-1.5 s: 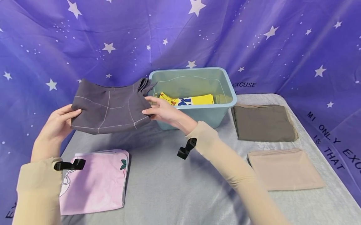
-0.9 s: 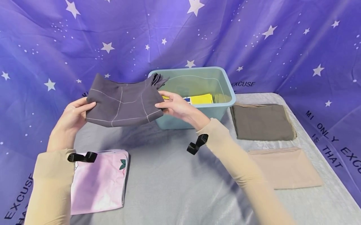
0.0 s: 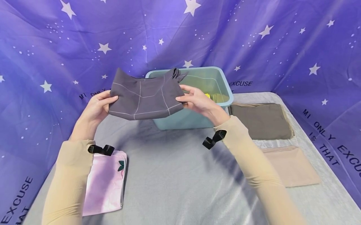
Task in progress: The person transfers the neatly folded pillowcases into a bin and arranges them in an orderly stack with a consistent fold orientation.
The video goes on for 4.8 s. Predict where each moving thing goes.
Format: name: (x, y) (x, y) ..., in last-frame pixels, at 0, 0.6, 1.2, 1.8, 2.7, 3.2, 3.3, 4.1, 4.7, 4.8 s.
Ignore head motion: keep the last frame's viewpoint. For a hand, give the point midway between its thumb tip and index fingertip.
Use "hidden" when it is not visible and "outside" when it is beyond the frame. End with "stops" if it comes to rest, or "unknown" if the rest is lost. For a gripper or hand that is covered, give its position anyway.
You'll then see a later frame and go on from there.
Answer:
dark gray pillowcase with white grid lines: (147, 96) (161, 94) (175, 91) (186, 86) (185, 85) (185, 85) (185, 85) (181, 102) stops
left hand: (118, 95) (133, 92) (148, 88) (160, 83) (164, 82) (163, 82) (163, 83) (156, 81) (161, 82) (161, 83)
right hand: (177, 93) (191, 90) (205, 86) (215, 81) (215, 78) (216, 78) (216, 79) (219, 79) (221, 80) (222, 80)

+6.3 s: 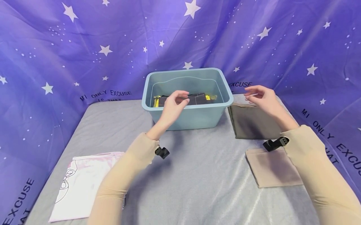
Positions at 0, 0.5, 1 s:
left hand: (191, 96) (205, 103) (216, 112)
right hand: (249, 92) (259, 97) (269, 101)

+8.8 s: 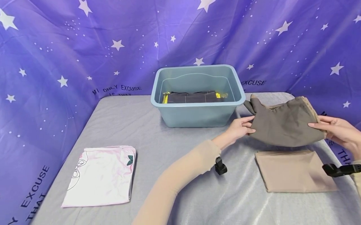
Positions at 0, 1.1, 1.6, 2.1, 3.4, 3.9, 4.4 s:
olive-brown pillowcase with tan trim: (284, 123) (294, 118) (289, 114) (276, 109) (240, 97) (225, 94) (211, 92)
left hand: (259, 124) (266, 116) (259, 112) (247, 106) (211, 100) (199, 97) (187, 92)
right hand: (317, 122) (330, 115) (322, 111) (310, 107) unknown

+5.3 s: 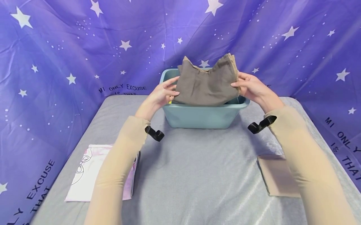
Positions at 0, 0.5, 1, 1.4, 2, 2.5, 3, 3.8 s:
olive-brown pillowcase with tan trim: (206, 84) (204, 83) (203, 83) (202, 83) (201, 98) stops
left hand: (182, 85) (180, 84) (179, 83) (179, 84) (176, 85) (176, 84) (174, 88) (164, 97)
right hand: (233, 78) (230, 79) (229, 80) (228, 81) (227, 80) (224, 82) (220, 85) (213, 93)

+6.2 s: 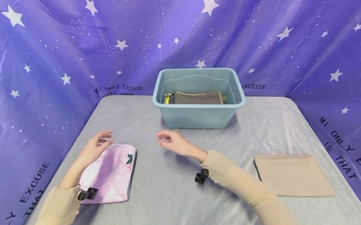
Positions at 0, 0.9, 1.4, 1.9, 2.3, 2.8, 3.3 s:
left hand: (113, 136) (95, 148) (87, 153) (79, 157) (75, 160) (76, 162) (78, 163)
right hand: (160, 140) (147, 153) (140, 160) (139, 162) (138, 161) (137, 165) (135, 166)

